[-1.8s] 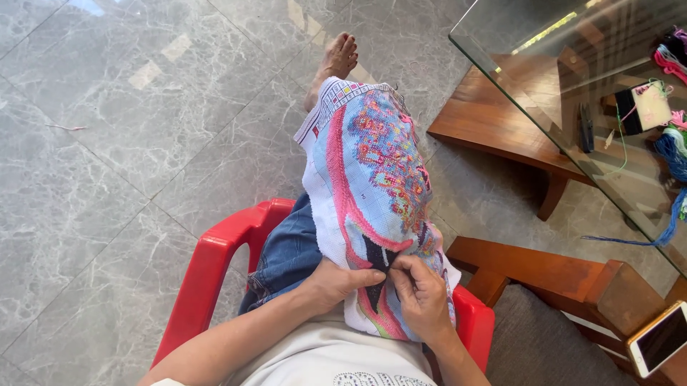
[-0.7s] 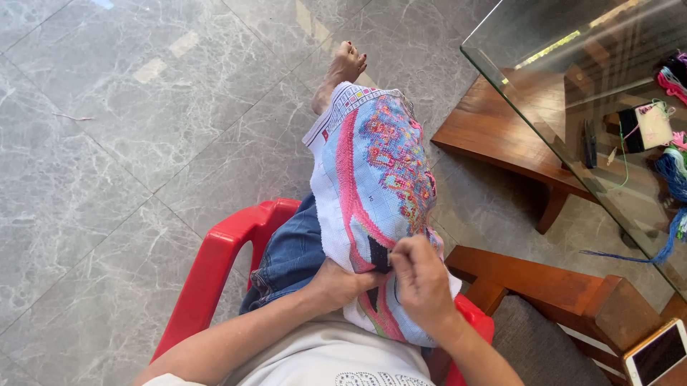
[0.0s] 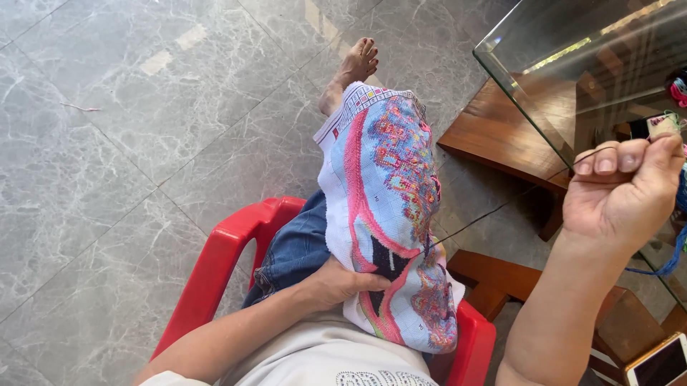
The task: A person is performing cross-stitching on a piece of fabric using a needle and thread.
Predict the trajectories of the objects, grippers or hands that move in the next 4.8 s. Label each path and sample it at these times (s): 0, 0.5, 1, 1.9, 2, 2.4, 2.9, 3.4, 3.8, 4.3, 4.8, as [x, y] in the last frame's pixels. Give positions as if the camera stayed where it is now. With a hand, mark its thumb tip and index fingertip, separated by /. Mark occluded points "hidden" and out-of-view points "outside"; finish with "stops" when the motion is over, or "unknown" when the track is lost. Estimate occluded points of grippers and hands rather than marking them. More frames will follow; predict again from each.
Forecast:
sewing needle: [657, 139] [428, 248] [393, 262] [383, 265] [383, 266] [384, 265] [385, 264] [391, 261] [389, 275] [415, 274] [404, 271]
black embroidery thread: [505, 204] [413, 229] [414, 231] [414, 230] [414, 230] [416, 231] [414, 230] [417, 233] [414, 240] [403, 253] [488, 299]
left hand: [388, 284]/[387, 240] [383, 268]/[378, 233] [383, 271]/[380, 241] [379, 270]/[380, 241] [378, 270]/[380, 243] [379, 271]/[381, 238] [379, 268]/[384, 241] [382, 273]/[389, 241] [388, 287]/[396, 244] [382, 283]/[392, 242] [380, 281]/[386, 239]
right hand: [666, 139]/[646, 144] [435, 249]/[431, 251] [406, 265]/[399, 262] [404, 268]/[393, 259] [404, 269]/[393, 260] [408, 270]/[391, 260] [400, 264]/[392, 260] [401, 268]/[398, 258] [395, 282]/[394, 269] [461, 274]/[462, 273] outside

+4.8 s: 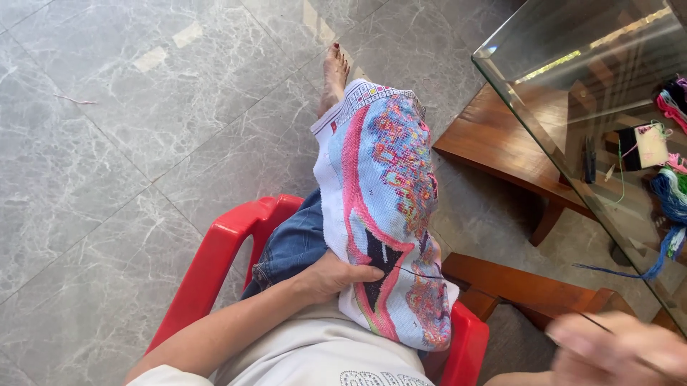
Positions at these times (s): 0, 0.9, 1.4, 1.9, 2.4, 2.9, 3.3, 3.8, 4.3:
sewing needle: [407, 265] [390, 263] [391, 262] [391, 263] [385, 272] [383, 276] [386, 270] [391, 263] [388, 261]
black embroidery thread: [488, 294] [422, 238] [419, 237] [414, 234] [418, 241] [422, 251] [497, 240] [417, 232] [417, 232]
left hand: [382, 276]/[387, 236] [388, 272]/[390, 232] [387, 265]/[387, 233] [384, 261]/[390, 241] [395, 281]/[401, 246] [392, 279]/[396, 232] [384, 277]/[388, 233] [381, 264]/[385, 233] [382, 264]/[385, 231]
right hand: outside/[682, 366] [407, 268]/[397, 258] [410, 263]/[399, 257] [402, 262]/[396, 254] [399, 273]/[392, 267] [404, 285]/[392, 295] outside/[664, 240] [401, 274]/[398, 264] [405, 269]/[397, 259]

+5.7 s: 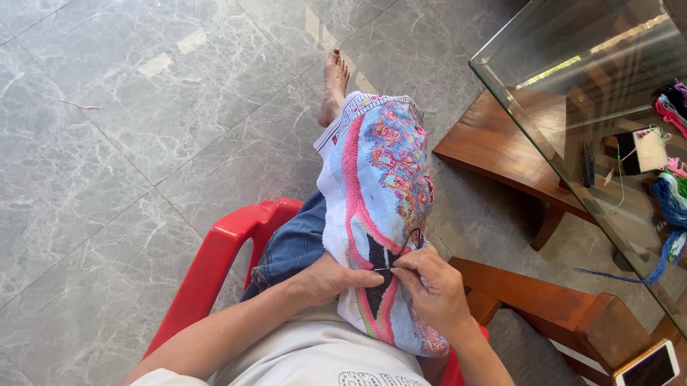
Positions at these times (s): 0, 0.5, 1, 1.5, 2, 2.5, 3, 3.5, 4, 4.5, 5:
sewing needle: [383, 269] [391, 328] [391, 295] [391, 268] [389, 267] [389, 268] [391, 265] [393, 266] [392, 268] [397, 274] [385, 269]
black embroidery thread: [413, 237] [403, 264] [396, 284] [390, 301] [392, 304] [389, 304] hidden hidden hidden [398, 307] [388, 304]
left hand: [382, 280]/[392, 241] [381, 277]/[383, 235] [388, 272]/[388, 242] [383, 269]/[381, 234] [385, 271]/[386, 239] [386, 271]/[386, 241] [384, 264]/[386, 247] [387, 268]/[392, 270] [386, 269]/[383, 267] [391, 281]/[392, 244] [390, 277]/[388, 241]
right hand: [393, 270]/[397, 266] [395, 330]/[395, 331] unknown

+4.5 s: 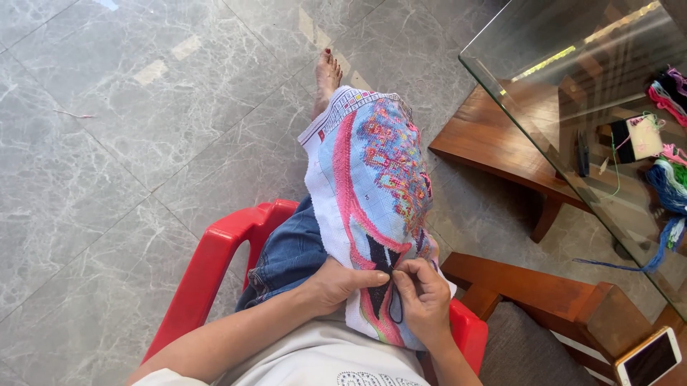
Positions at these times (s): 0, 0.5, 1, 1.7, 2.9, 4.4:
colorful cross-stitch fabric: [372, 212] [362, 212] [363, 211] [356, 211] [359, 209] [360, 215]
sewing needle: [393, 271] [380, 267] [421, 229] [378, 259] [374, 264] [376, 266]
black embroidery thread: [395, 305] [383, 301] [401, 245] [412, 216] [403, 231] [398, 236]
left hand: [386, 278]/[387, 242] [385, 274]/[382, 239] [376, 278]/[373, 242] [368, 265]/[367, 231] [371, 267]/[370, 230] [370, 272]/[379, 236]
right hand: [398, 271]/[398, 276] [387, 267]/[389, 258] [450, 209]/[453, 212] [392, 261]/[386, 256] [389, 267]/[383, 258] [384, 265]/[386, 266]

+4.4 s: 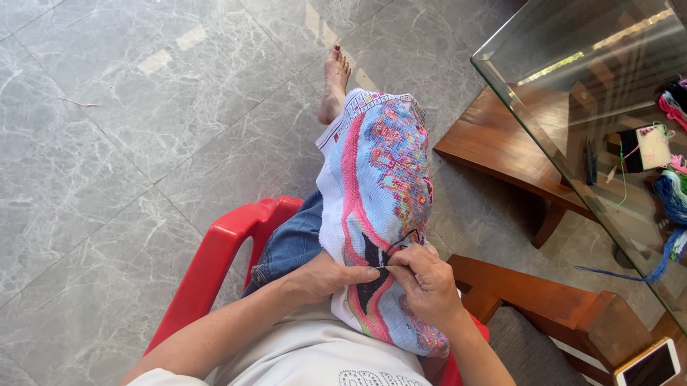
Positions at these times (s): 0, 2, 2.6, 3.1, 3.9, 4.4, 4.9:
colorful cross-stitch fabric: [378, 217] [415, 225] [478, 337] stops
sewing needle: [383, 267] hidden outside outside outside [479, 206] [366, 176]
black embroidery thread: [407, 238] [479, 327] [487, 329] [497, 339] [498, 328] [499, 205] outside
left hand: [378, 274]/[387, 237] [390, 257]/[381, 226] [380, 302]/[376, 298] [425, 278]/[452, 270] [426, 269]/[442, 264] [579, 161]/[594, 141] unknown
right hand: [391, 266]/[393, 267] outside outside outside outside [539, 211]/[525, 212] [380, 184]/[354, 190]

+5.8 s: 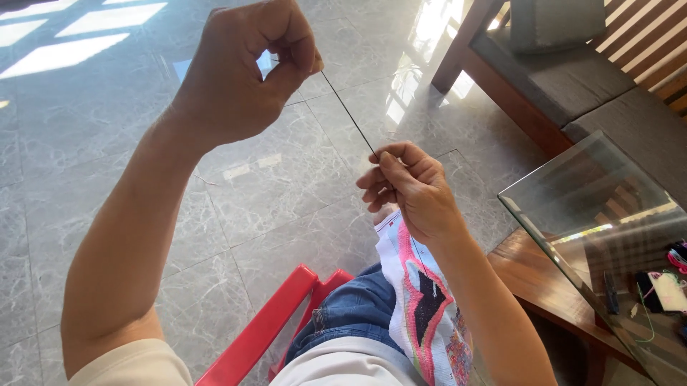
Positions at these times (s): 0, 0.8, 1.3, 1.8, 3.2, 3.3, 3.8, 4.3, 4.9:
colorful cross-stitch fabric: [423, 292] [423, 292] [423, 292] [421, 277] [423, 292] stops
sewing needle: [378, 160] [427, 103] [521, 183] hidden [424, 327] [429, 328] stops
black embroidery thread: [350, 116] [440, 186] [458, 218] hidden [453, 312] [453, 312] [455, 316] stops
left hand: [295, 59]/[302, 69] [393, 95]/[372, 83] [481, 199]/[469, 178] [396, 296]/[398, 297] [418, 329]/[420, 305] [418, 329]/[419, 306] [420, 332]/[421, 308] stops
right hand: [384, 159]/[372, 162] [444, 87]/[440, 93] [544, 171]/[541, 177] outside [441, 332]/[429, 322] [443, 335]/[434, 326] stops

